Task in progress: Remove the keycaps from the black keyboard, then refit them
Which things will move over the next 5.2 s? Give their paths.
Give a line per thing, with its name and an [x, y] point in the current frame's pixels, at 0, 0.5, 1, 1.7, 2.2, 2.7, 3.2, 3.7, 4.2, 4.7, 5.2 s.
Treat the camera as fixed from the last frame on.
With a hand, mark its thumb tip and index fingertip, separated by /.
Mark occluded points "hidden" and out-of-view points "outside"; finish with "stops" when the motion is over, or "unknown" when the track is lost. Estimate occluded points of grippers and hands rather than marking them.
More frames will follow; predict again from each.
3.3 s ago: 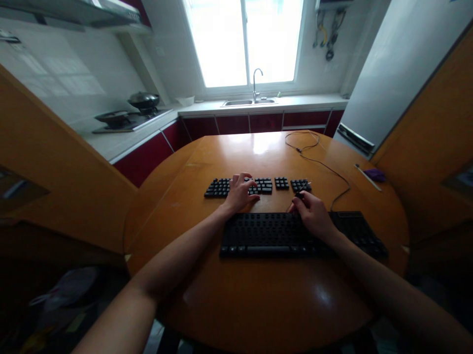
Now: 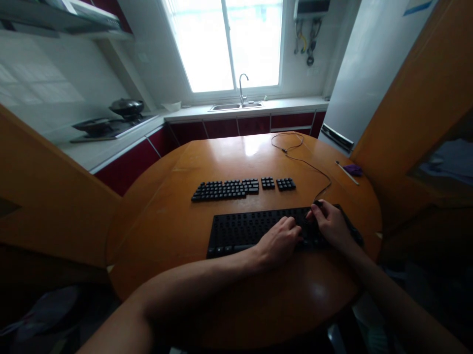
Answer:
wire keycap puller: [318, 204] [318, 204] [318, 205] [320, 205] [324, 202] [352, 201] [331, 212] [325, 214] [331, 210] [322, 202] [320, 203]
wide black keycap: hidden [283, 206] [255, 197] [253, 197] [253, 195] stops
left hand: [302, 240]/[299, 240] [282, 208]/[283, 208] [255, 196]/[254, 195] [253, 196]/[251, 193] [253, 193]/[251, 191] [276, 208]/[278, 209] [305, 235]/[309, 232] [323, 239]/[315, 233] [319, 229]/[320, 224] [306, 217]/[314, 213] [271, 195]/[270, 191]
right hand: [311, 205]/[311, 215] [311, 205]/[311, 215] [311, 206]/[311, 216] [312, 206]/[311, 216] [316, 203]/[314, 213] [343, 203]/[340, 210] [327, 219]/[326, 222] [322, 221]/[322, 227] [326, 213]/[324, 218] [316, 204]/[315, 210] [312, 205]/[310, 213]

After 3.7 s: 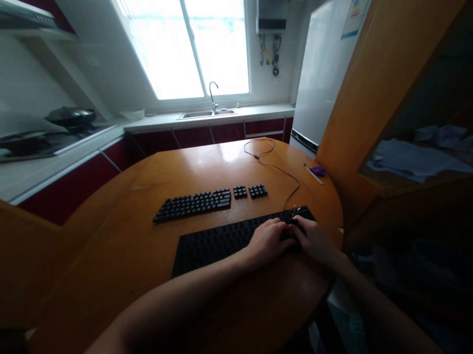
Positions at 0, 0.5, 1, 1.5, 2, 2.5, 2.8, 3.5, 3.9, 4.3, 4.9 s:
wire keycap puller: [293, 219] [298, 215] [288, 208] [287, 209] [297, 209] [310, 217] [305, 213] [310, 208] [304, 209] stops
left hand: [294, 244]/[287, 239] [289, 235]/[289, 230] [275, 225]/[282, 220] [244, 205]/[243, 201] [246, 205]/[243, 198] [288, 236]/[291, 228] [306, 240]/[300, 234] [301, 227]/[299, 220] [289, 229]/[296, 221] [269, 203]/[266, 201] [258, 205]/[252, 202]
right hand: [291, 226]/[292, 232] [293, 219]/[292, 224] [282, 211]/[284, 217] [280, 213]/[280, 220] [288, 213]/[286, 219] [306, 222]/[303, 225] [305, 222]/[303, 225] [304, 211]/[303, 215] [298, 210]/[298, 218] [296, 214]/[293, 223] [295, 214]/[292, 224]

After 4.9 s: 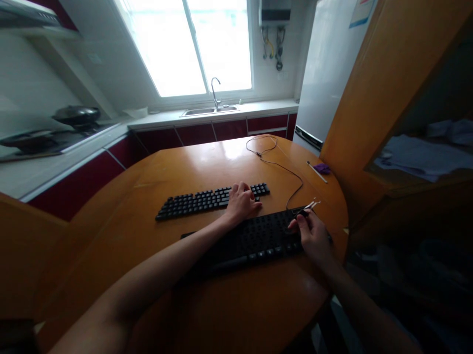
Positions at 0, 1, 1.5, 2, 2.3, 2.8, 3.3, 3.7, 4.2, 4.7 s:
wire keycap puller: [305, 210] [323, 211] [318, 212] [325, 224] [319, 214] [320, 208] [319, 206] [309, 206] stops
small black keycap: hidden hidden hidden hidden hidden hidden hidden [300, 221] [266, 199] [262, 198]
left hand: [260, 204]/[253, 201] [272, 206]/[266, 202] [318, 240]/[309, 231] [318, 240]/[310, 231] [318, 240]/[310, 231] [313, 230]/[311, 226] [302, 222]/[308, 215] [298, 226]/[297, 221] [266, 200]/[266, 197] [264, 199]/[263, 194]
right hand: [298, 214]/[294, 224] [316, 215]/[315, 221] [313, 219]/[313, 223] [320, 227]/[316, 231] [315, 220]/[313, 226] [316, 212]/[316, 220] [313, 207]/[312, 214] [305, 208]/[303, 218] stops

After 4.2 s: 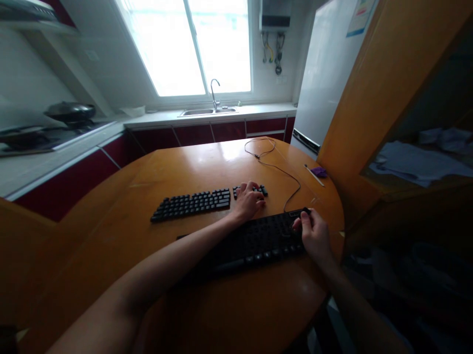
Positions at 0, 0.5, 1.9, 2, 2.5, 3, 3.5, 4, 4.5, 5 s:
wire keycap puller: [306, 210] [307, 212] [329, 209] [327, 212] [320, 221] [324, 212] [318, 210] [313, 213] stops
small black keycap: hidden hidden hidden hidden hidden hidden hidden [276, 201] [265, 201] [265, 199]
left hand: [264, 202]/[264, 200] [262, 202]/[261, 196] [261, 204]/[258, 191] [269, 209]/[269, 197] [314, 244]/[310, 234] [314, 233]/[313, 228] [303, 226]/[306, 222] [278, 206]/[277, 202] [268, 205]/[267, 196] [265, 200]/[264, 190]
right hand: [302, 212]/[299, 224] [302, 213]/[299, 224] [323, 214]/[320, 218] [322, 216]/[320, 221] [318, 224]/[314, 227] [319, 214]/[319, 221] [312, 213]/[311, 217] [308, 214]/[305, 223] stops

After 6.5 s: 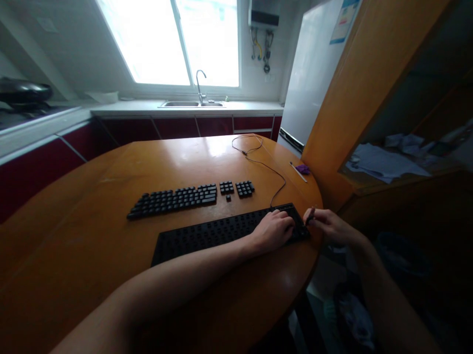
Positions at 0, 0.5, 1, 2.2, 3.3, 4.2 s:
wire keycap puller: [310, 215] [312, 215] [311, 202] [297, 201] stops
left hand: [292, 229]/[294, 231] [293, 230]/[295, 231] [300, 232]/[295, 211] [286, 221]/[292, 210] [286, 223]/[293, 210] [282, 207]/[284, 204]
right hand: [307, 222]/[306, 227] [309, 219]/[305, 225] [307, 204]/[302, 212] [295, 205]/[293, 211] stops

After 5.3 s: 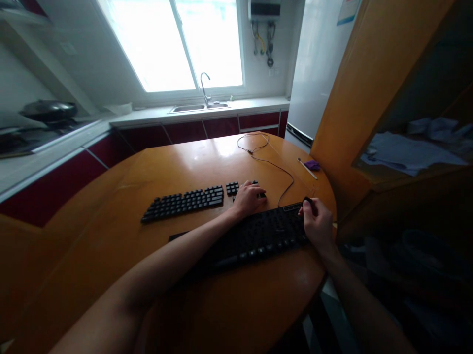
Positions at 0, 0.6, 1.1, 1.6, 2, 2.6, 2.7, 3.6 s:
wire keycap puller: [307, 201] [307, 200] [307, 200] [304, 199] [251, 202] [191, 234] stops
left hand: [265, 199]/[266, 194] [263, 198]/[264, 190] [263, 197]/[263, 182] [206, 189]/[209, 189] [172, 242]/[179, 242] [168, 298]/[175, 285] [169, 295]/[174, 284] [147, 234]/[141, 234]
right hand: [305, 202]/[303, 209] [304, 202]/[303, 210] [304, 202]/[303, 209] [301, 202]/[302, 209] [248, 208]/[252, 214] [186, 238]/[197, 247] stops

